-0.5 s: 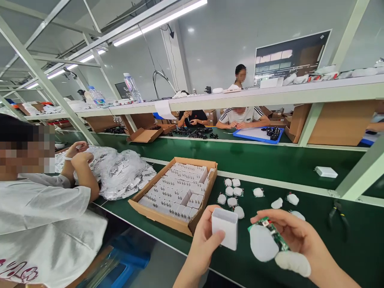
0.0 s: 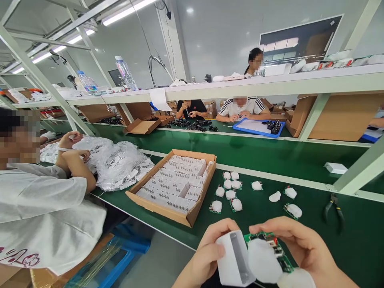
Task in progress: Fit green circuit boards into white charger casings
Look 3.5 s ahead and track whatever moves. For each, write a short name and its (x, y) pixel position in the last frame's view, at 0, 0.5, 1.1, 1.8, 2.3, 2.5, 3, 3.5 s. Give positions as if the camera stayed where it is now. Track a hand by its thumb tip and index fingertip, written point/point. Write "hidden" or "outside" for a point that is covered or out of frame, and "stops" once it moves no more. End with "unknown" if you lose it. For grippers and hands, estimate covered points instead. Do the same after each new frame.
white charger casing: (234, 258) (229, 265) (237, 262) (236, 264) (233, 260) (232, 257) (218, 261) outside
green circuit board with white pad: (267, 258) (256, 266) (252, 251) (252, 253) (248, 251) (245, 247) (236, 259) outside
left hand: (225, 250)/(235, 244) (226, 260)/(238, 247) (229, 234)/(243, 243) (230, 238)/(243, 241) (227, 236)/(240, 242) (225, 232)/(237, 240) (223, 269)/(228, 252) outside/(230, 285)
right hand: (274, 280)/(258, 231) outside/(255, 240) (257, 272)/(245, 229) (256, 277)/(244, 232) (251, 275)/(239, 232) (251, 266)/(238, 226) (235, 276)/(229, 238) outside/(228, 272)

